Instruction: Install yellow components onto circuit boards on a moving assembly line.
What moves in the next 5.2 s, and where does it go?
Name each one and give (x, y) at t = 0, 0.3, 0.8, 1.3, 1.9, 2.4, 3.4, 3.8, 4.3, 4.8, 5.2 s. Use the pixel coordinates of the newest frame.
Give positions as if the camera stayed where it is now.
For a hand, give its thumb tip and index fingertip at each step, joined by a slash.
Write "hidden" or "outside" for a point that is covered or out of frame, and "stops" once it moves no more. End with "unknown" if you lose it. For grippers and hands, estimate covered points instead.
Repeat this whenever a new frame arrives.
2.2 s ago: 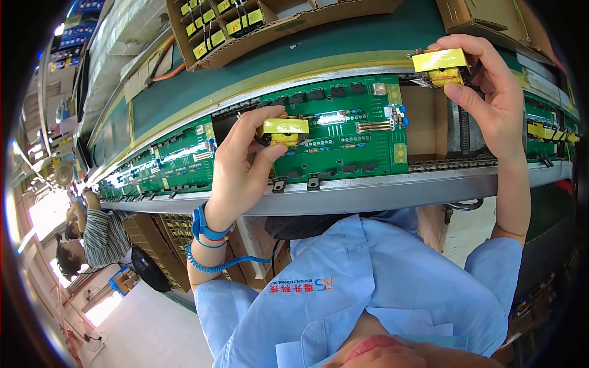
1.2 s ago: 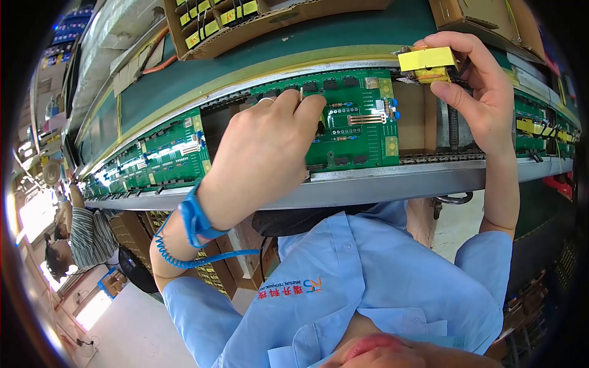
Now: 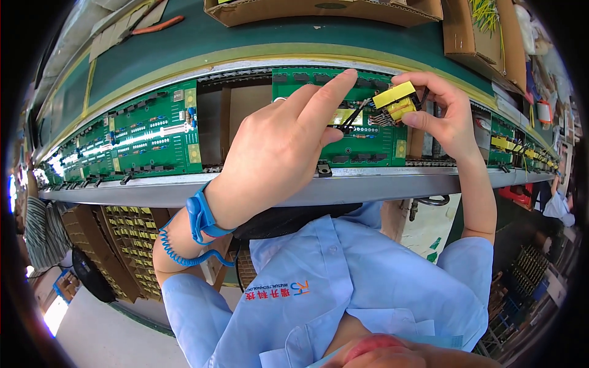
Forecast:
yellow transformer: (396, 102) (383, 115) (377, 116) (380, 126) (372, 123) (372, 124) (408, 125) stops
yellow wire with ring terminal: hidden hidden hidden hidden hidden hidden hidden hidden hidden (486, 31) (480, 45)
left hand: (327, 133)/(352, 77) (327, 132)/(352, 77) (321, 126)/(351, 77) (351, 127)/(353, 113) (351, 118)/(355, 97) (353, 120)/(356, 99) (367, 124)/(372, 99) (348, 126)/(368, 84) outside unknown
right hand: (400, 119)/(395, 84) (393, 128)/(382, 96) (384, 126)/(369, 102) (397, 122)/(387, 92) (391, 119)/(377, 87) (391, 121)/(377, 89) (452, 21)/(451, 17) (469, 28)/(466, 15) (477, 42)/(475, 39) (494, 50)/(493, 43) (505, 57)/(501, 52)

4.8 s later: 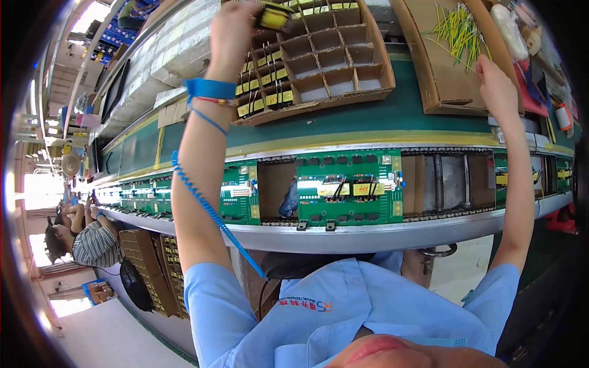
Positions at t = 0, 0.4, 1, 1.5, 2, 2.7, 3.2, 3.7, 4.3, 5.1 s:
yellow transformer: (335, 190) (335, 190) (335, 190) (335, 190) (335, 190) (335, 190) (335, 190) (335, 190) (344, 187) (466, 197)
yellow transformer: (368, 189) (368, 189) (368, 189) (368, 189) (368, 189) (368, 189) (368, 189) (368, 189) (378, 188) (506, 205)
yellow transformer: (273, 17) (243, 35) (279, 174) (286, 178) (305, 185) (317, 184) (310, 186) (301, 188) (309, 188) (447, 177)
yellow wire with ring terminal: (473, 61) (471, 79) (459, 106) (459, 114) (456, 119) (449, 124) (440, 147) (422, 153) hidden hidden
green circuit board: (350, 188) (350, 188) (350, 188) (350, 188) (350, 188) (350, 188) (350, 188) (350, 188) (358, 187) (472, 209)
left hand: (255, 7)/(257, 9) (222, 24)/(239, 17) (282, 185)/(278, 154) (287, 192)/(287, 162) (294, 196)/(306, 167) (301, 197)/(316, 172) (302, 199)/(316, 178) (304, 202)/(308, 147) (296, 208)/(306, 156) (418, 208)/(433, 157)
right hand: (485, 78)/(483, 71) (496, 81)/(492, 77) (440, 134)/(436, 125) (437, 138)/(435, 130) (435, 142)/(434, 132) (429, 144)/(426, 136) (421, 160)/(420, 155) (414, 172)/(419, 169) (417, 196)/(421, 183) (452, 220)/(434, 194)

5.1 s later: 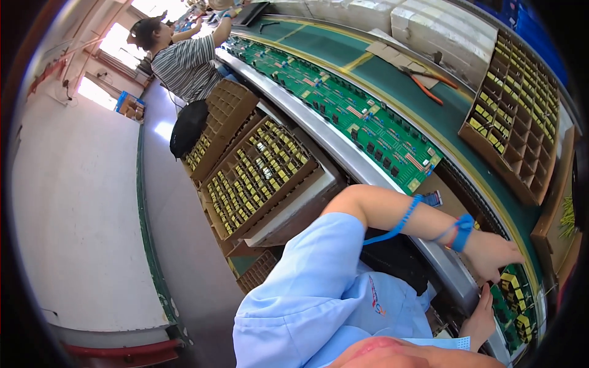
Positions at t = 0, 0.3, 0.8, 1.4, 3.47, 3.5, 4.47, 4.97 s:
yellow transformer: (515, 296) (534, 306) (534, 306) (534, 306) (534, 306) (534, 306) hidden hidden
yellow transformer: (523, 322) (535, 318) (535, 318) (535, 318) (535, 318) (535, 318) hidden hidden
yellow transformer: (509, 280) (524, 306) (524, 306) (524, 306) (524, 306) (524, 306) hidden hidden
green circuit board: (514, 305) (524, 317) stops
green circuit board: (398, 149) (398, 149) (398, 149) (408, 157) (462, 223) stops
yellow transformer: hidden hidden hidden hidden (529, 101) (529, 106) (457, 194) (472, 217)
left hand: (490, 280)/(519, 258) (493, 204)/(515, 167) (523, 141)/(491, 1) (420, 143)/(429, 130) (519, 108)/(528, 103) (523, 110)/(532, 98) (447, 199)/(463, 181) (456, 214)/(480, 206)
right hand: (479, 313)/(489, 286) (481, 313)/(490, 287) (484, 322)/(493, 300) (493, 340)/(503, 321) (544, 129)/(551, 127) (544, 131)/(551, 127) (551, 176)/(562, 165) (553, 181)/(562, 167)

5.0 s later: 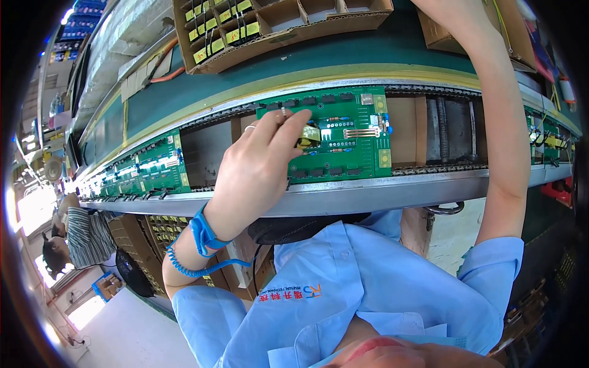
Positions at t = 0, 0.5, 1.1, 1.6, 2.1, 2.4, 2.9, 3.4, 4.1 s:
yellow transformer: hidden hidden (366, 109) (343, 129) (340, 129) (334, 134) (336, 135) (333, 133) (343, 136)
left hand: (292, 151)/(305, 115) (300, 150)/(308, 123) (300, 149)/(288, 96) (302, 150)/(291, 99) (301, 149)/(298, 107) (299, 150)/(296, 110) (301, 149)/(302, 122) (297, 148)/(298, 126) outside

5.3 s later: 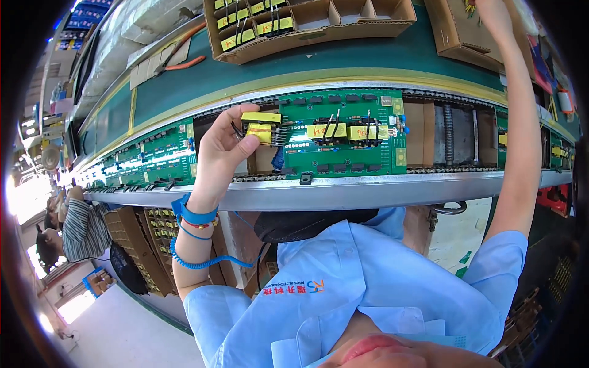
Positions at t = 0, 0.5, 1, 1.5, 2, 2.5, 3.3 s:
green circuit board: (342, 133) (342, 133) (342, 133) (342, 133) (342, 133) (342, 133) (417, 132)
yellow transformer: (326, 132) (326, 132) (326, 132) (326, 132) (326, 132) (326, 132) (421, 130)
yellow transformer: (368, 132) (368, 132) (368, 132) (368, 132) (368, 132) (368, 132) (458, 136)
yellow transformer: (262, 128) (268, 127) (296, 131) (303, 132) (299, 134) (289, 137) (386, 129)
yellow wire with ring terminal: hidden (482, 14) (454, 25) (401, 51) (419, 126) (452, 128) (497, 135)
left hand: (258, 138)/(255, 108) (266, 143)/(263, 105) (286, 148)/(297, 114) (286, 151)/(306, 120) (291, 153)/(305, 125) (289, 152)/(296, 91) (380, 145)/(401, 118)

